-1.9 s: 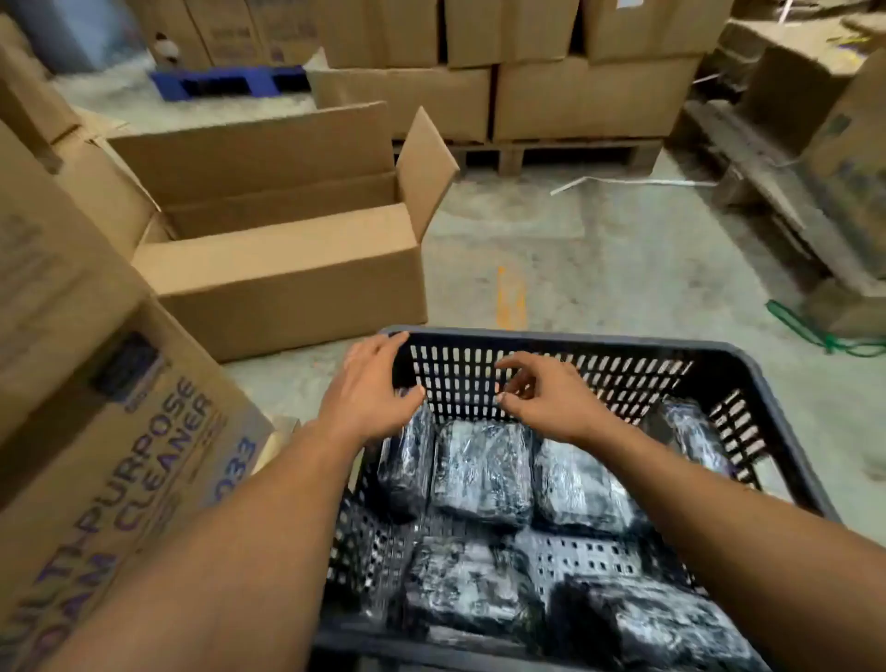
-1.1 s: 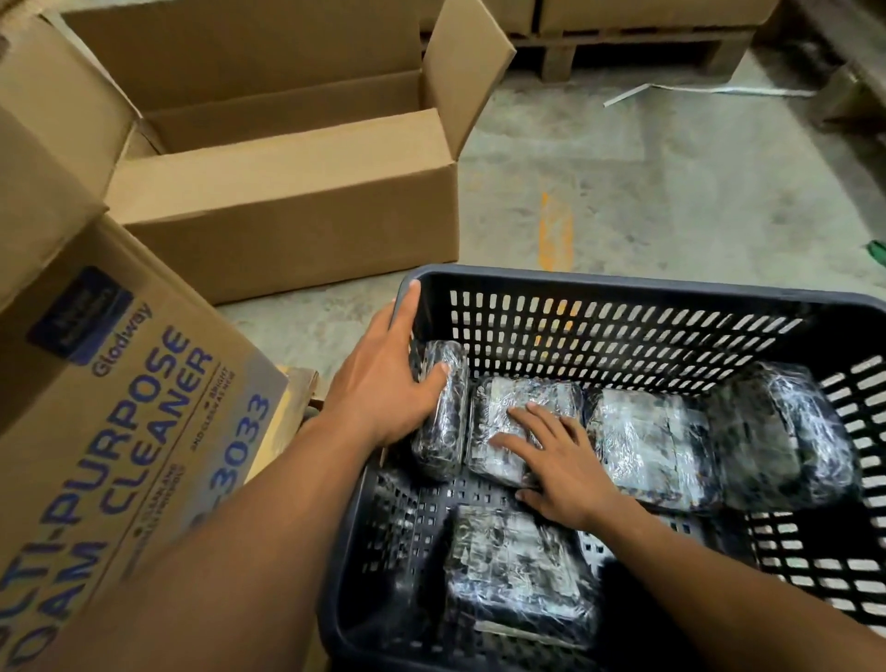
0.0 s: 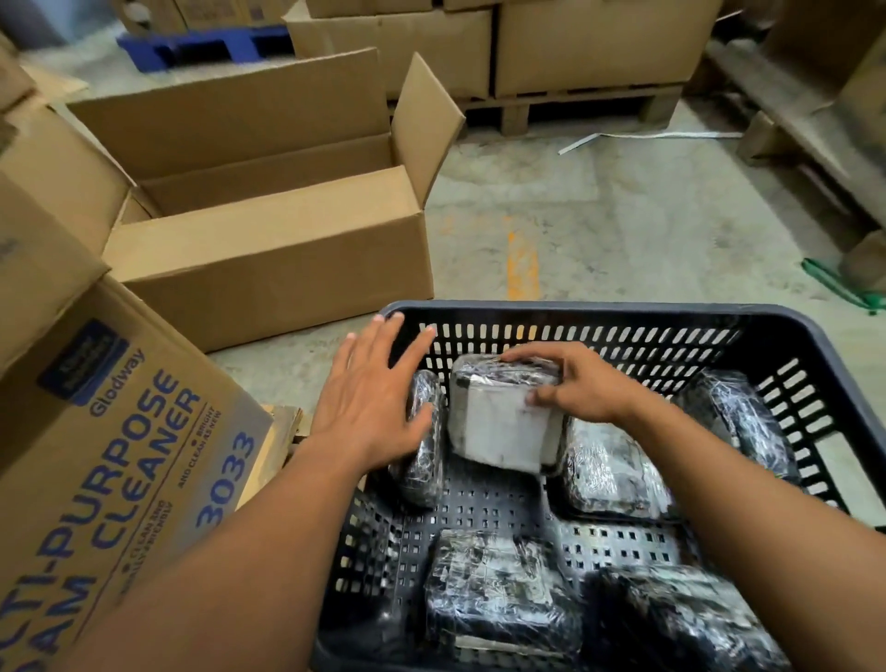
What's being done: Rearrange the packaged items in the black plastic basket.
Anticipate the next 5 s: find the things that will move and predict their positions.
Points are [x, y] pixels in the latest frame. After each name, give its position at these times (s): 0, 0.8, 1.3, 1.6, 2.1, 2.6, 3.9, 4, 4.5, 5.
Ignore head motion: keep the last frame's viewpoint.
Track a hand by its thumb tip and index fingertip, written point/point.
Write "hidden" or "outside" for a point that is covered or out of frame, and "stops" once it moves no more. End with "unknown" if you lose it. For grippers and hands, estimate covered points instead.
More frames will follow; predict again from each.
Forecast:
black plastic-wrapped package: [507, 413] [525, 418] [495, 440] [505, 433] [505, 433] [505, 433] hidden hidden hidden hidden
black plastic-wrapped package: [422, 443] [422, 443] [422, 443] [422, 443] [447, 440] [517, 403] [463, 428] [453, 427] [452, 484] [452, 484]
black plastic-wrapped package: [501, 593] [501, 593] [501, 593] [501, 593] [501, 593] [501, 593] [501, 593] [501, 593] [501, 593] [499, 555]
left hand: [436, 398]/[428, 317] [438, 327]/[415, 282] [411, 374]/[386, 313] [399, 369]/[388, 313] [405, 372]/[387, 312] [456, 372]/[446, 324] [416, 389]/[374, 308] [415, 390]/[374, 308] [411, 389]/[374, 310] [416, 380]/[378, 307]
right hand: [528, 399]/[498, 359] [548, 407]/[560, 342] [535, 431]/[541, 389] [422, 408]/[445, 387] [443, 426]/[474, 368] [558, 421]/[563, 339] [465, 450]/[516, 396] [449, 448]/[503, 394] [515, 522]/[529, 486] [513, 538]/[508, 506]

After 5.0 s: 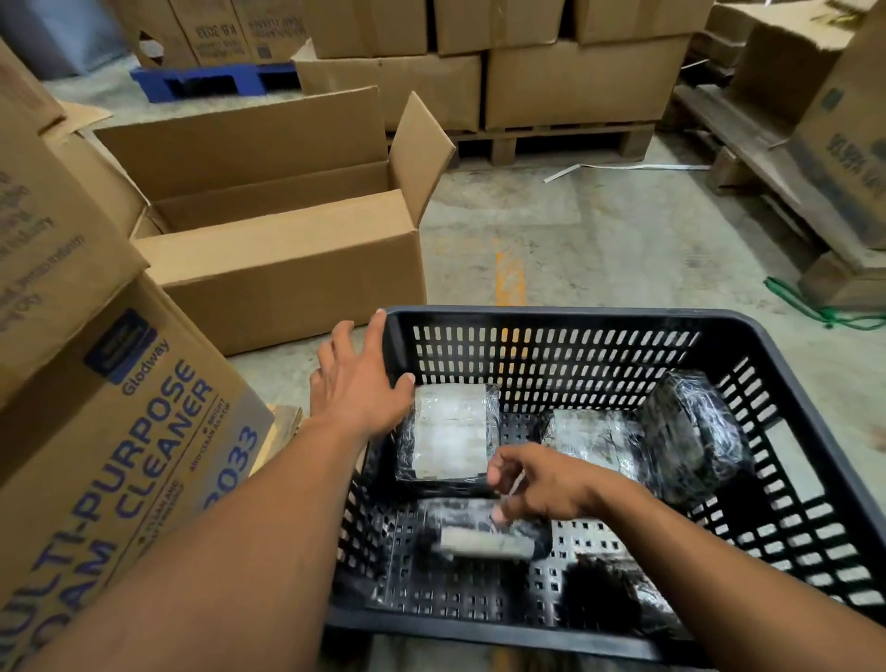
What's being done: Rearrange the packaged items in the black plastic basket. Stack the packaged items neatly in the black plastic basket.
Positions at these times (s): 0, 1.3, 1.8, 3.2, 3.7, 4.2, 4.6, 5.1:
black plastic-wrapped package: [485, 532] [501, 386] [489, 399] [444, 415] stops
black plastic-wrapped package: [595, 446] [595, 446] [595, 446] [595, 446] [595, 446] [595, 446] [597, 426] [624, 438]
left hand: [410, 374]/[377, 309] [473, 370]/[456, 355] [463, 362]/[452, 331] [396, 381]/[368, 319] [482, 396]/[472, 338] [489, 415]/[472, 363] [491, 414]/[469, 362] [494, 411]/[465, 364]
right hand: [498, 517]/[494, 489] [541, 359]/[551, 361] [522, 365]/[538, 373] [472, 409]/[497, 382] [531, 411]/[540, 391] [525, 479]/[535, 421] [546, 452]/[541, 431] [622, 418]/[638, 399]

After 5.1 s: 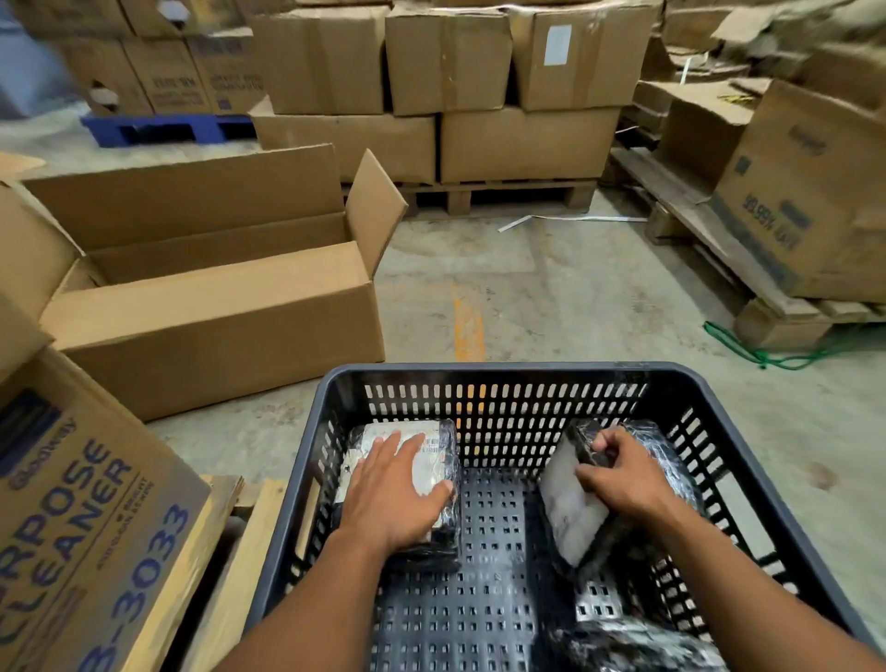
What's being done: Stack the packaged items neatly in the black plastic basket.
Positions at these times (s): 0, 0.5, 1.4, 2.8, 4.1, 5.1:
black plastic-wrapped package: [581, 499] [518, 447] [488, 505] [511, 486] [553, 563] [553, 563]
black plastic-wrapped package: [664, 468] [664, 468] [664, 468] [664, 468] [600, 493] [528, 440]
left hand: [450, 474]/[420, 422] [476, 450]/[444, 382] [461, 458]/[437, 399] [437, 487]/[409, 432] [458, 490]/[412, 422] [481, 399]/[461, 388]
right hand: [580, 474]/[594, 454] [550, 429]/[539, 380] [520, 444]/[529, 432] [536, 511]/[555, 459] [574, 481]/[575, 421] [545, 401]/[556, 394]

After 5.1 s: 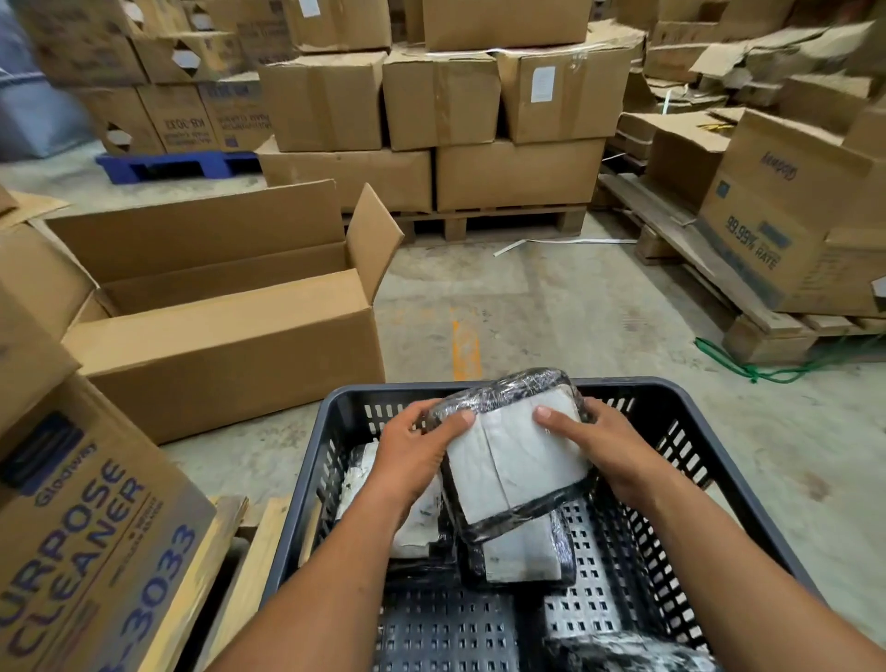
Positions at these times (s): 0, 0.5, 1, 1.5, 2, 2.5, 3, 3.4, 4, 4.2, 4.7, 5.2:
black plastic-wrapped package: [515, 452] [510, 481] [530, 493] [507, 516] [510, 519] [510, 519] [510, 519] hidden hidden hidden hidden hidden
black plastic-wrapped package: [630, 654] [630, 654] [630, 654] [630, 654] [630, 654] outside [612, 616] [555, 515] [519, 510] [532, 505] [535, 495] [509, 499]
left hand: [472, 414]/[454, 405] [476, 455]/[454, 425] [431, 493]/[401, 450] [428, 494]/[400, 446] [440, 499]/[408, 451] [457, 503]/[421, 450] [477, 505]/[446, 449] [520, 496]/[488, 464] [496, 473]/[483, 437] [477, 433]/[463, 428] [434, 495]/[406, 451] [435, 498]/[409, 454]
right hand: [533, 415]/[545, 409] [531, 461]/[525, 422] [546, 493]/[562, 461] [528, 511]/[552, 488] [567, 604]/[566, 555] outside/[590, 630] [583, 607]/[557, 549] [569, 472]/[568, 444] [546, 489]/[552, 472] [541, 482]/[536, 438] [550, 477]/[570, 444] [523, 466]/[552, 440]

